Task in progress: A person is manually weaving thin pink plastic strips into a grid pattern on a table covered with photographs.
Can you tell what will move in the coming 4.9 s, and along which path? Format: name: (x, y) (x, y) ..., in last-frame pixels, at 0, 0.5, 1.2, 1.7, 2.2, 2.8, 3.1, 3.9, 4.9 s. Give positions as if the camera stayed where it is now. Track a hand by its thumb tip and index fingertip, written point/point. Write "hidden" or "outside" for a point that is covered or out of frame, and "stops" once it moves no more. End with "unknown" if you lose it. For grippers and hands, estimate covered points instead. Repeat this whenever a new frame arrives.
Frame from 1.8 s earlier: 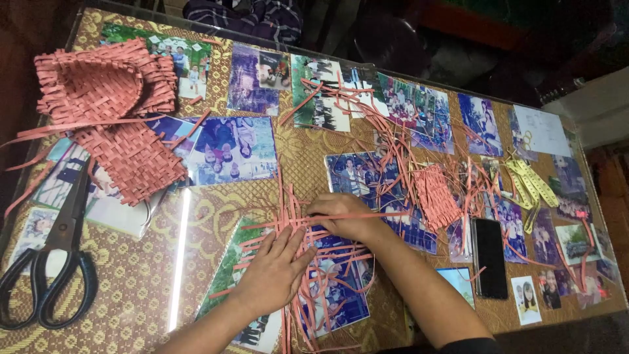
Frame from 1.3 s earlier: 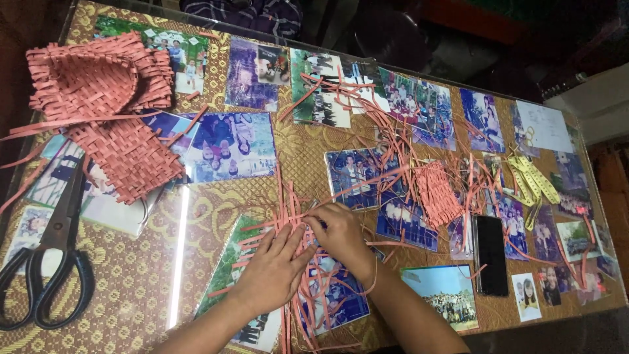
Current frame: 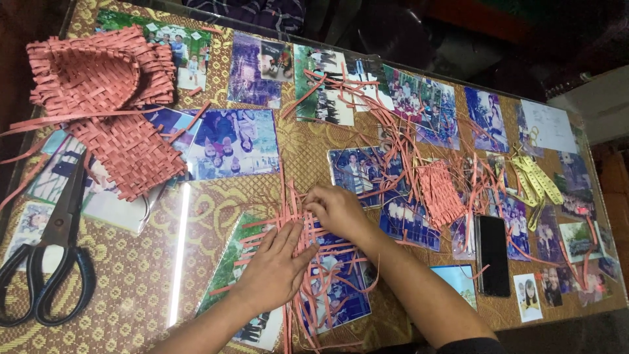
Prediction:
left hand: (306, 268)/(317, 246) (307, 267)/(317, 245) (306, 269)/(313, 245) (313, 270)/(314, 245) (315, 270)/(315, 248) (315, 270)/(318, 245) (316, 270)/(317, 247) (302, 250)/(285, 221) (304, 253)/(284, 219)
right hand: (308, 203)/(308, 207) (325, 220)/(321, 214) (334, 208)/(319, 204) (326, 212)/(316, 209) (328, 205)/(318, 212) (321, 204)/(313, 210) (319, 206)/(311, 210) (318, 216)/(308, 214) (316, 223)/(311, 223)

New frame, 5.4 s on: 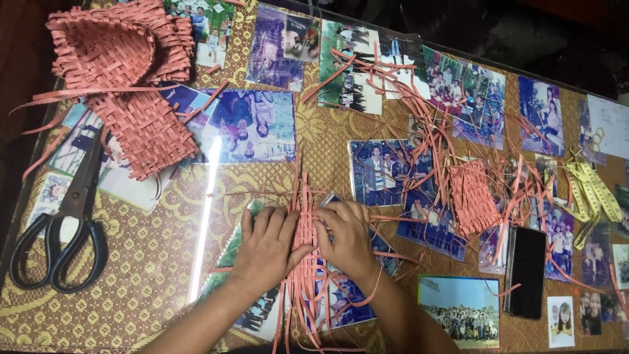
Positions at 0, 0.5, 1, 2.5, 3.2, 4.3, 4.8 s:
partly woven pink strip grid: (306, 242) (303, 237) (296, 233) (301, 242) stops
left hand: (313, 249)/(295, 211) (308, 244)/(294, 208) (303, 243)/(275, 209) (310, 249)/(281, 219) (311, 248)/(307, 217) (320, 271)/(319, 232) (319, 267)/(319, 233)
right hand: (317, 222)/(314, 214) (316, 223)/(315, 213) (305, 224)/(303, 212) (327, 229)/(330, 220) (321, 260)/(323, 238) (319, 215)/(320, 208) (315, 212)/(313, 205)

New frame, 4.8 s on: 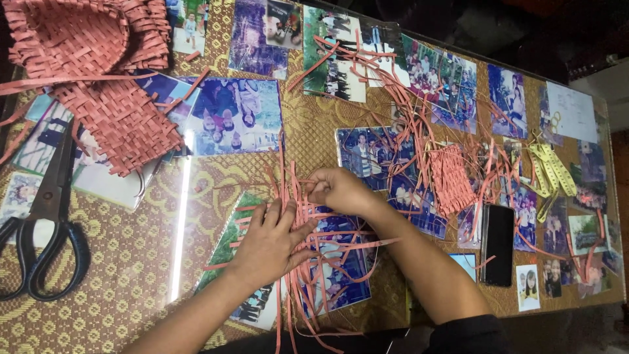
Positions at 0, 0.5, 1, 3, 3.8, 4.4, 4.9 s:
right hand: (309, 201)/(307, 195) (311, 180)/(308, 173) (310, 169)/(309, 161) unknown

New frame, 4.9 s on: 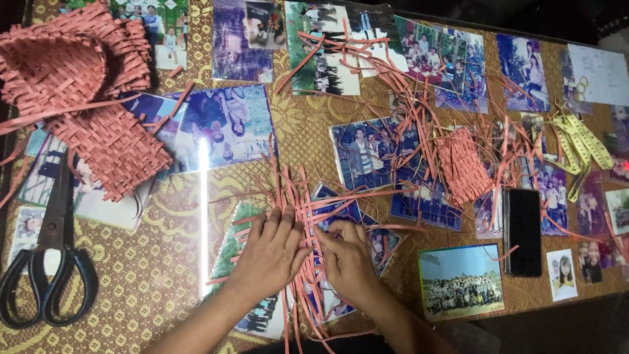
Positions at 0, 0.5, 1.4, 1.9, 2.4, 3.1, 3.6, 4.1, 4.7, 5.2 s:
partly woven pink strip grid: (303, 236) (301, 237) (296, 236) (300, 240) (313, 240) (318, 246) (315, 257) (320, 252) stops
left hand: (312, 250)/(300, 222) (311, 250)/(298, 226) (293, 261)/(297, 234) (297, 255)/(298, 230) (314, 245)/(309, 223) (298, 275)/(301, 254) (302, 282)/(301, 265) (314, 262)/(307, 249) (316, 259)/(303, 240) (317, 258)/(304, 252)
right hand: (328, 245)/(314, 224) (323, 250)/(317, 224) (323, 249)/(309, 217) (323, 263)/(310, 226) (310, 307)/(316, 271) (357, 266)/(348, 256) (322, 273)/(323, 260) (330, 256)/(328, 247) stops

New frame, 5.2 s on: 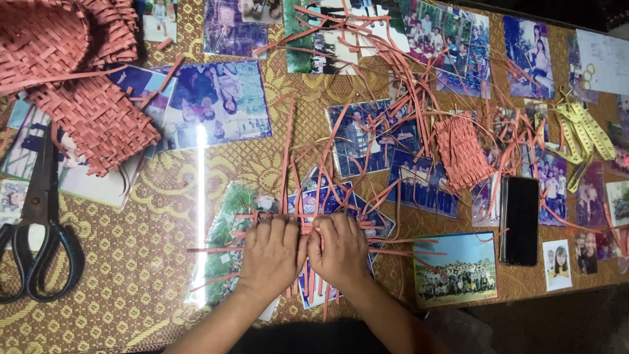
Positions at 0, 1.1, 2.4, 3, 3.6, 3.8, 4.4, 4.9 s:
partly woven pink strip grid: (308, 230) (304, 229) (303, 236) (309, 251) (319, 256) (316, 255) (315, 256) (305, 251)
left hand: (306, 237)/(293, 231) (303, 233)/(290, 213) (301, 239)/(288, 224) (305, 252)/(289, 240) (307, 256)/(293, 247) (310, 262)/(301, 250) (311, 258)/(306, 235) (308, 261)/(303, 237)
right hand: (317, 231)/(317, 224) (317, 227)/(305, 217) (317, 234)/(306, 228) (323, 250)/(318, 243) (316, 270)/(340, 241) (315, 268)/(334, 238) (324, 260)/(336, 251) (314, 247)/(309, 235)

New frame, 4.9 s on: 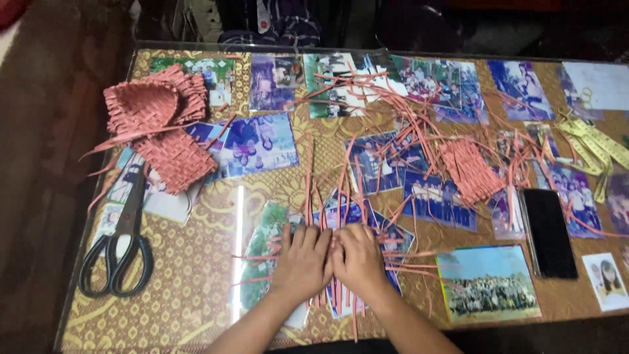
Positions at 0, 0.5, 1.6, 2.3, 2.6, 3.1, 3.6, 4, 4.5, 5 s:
partly woven pink strip grid: (331, 247) (330, 241) (328, 245) (341, 244) (343, 243) (345, 245) (344, 244) (344, 243) stops
left hand: (334, 251)/(329, 235) (331, 248)/(326, 231) (334, 259)/(327, 237) (344, 262)/(336, 234) (345, 262)/(338, 233) (354, 271)/(343, 231) (352, 266)/(345, 232) (347, 265)/(349, 245) (343, 252)/(342, 252) (347, 255)/(341, 251)
right hand: (339, 243)/(334, 235) (336, 241)/(333, 231) (333, 239)/(332, 233) (356, 261)/(365, 239) (353, 258)/(364, 232) (359, 266)/(361, 230) (363, 270)/(359, 232) (377, 265)/(366, 257) (370, 253)/(365, 254) (366, 260)/(363, 245)

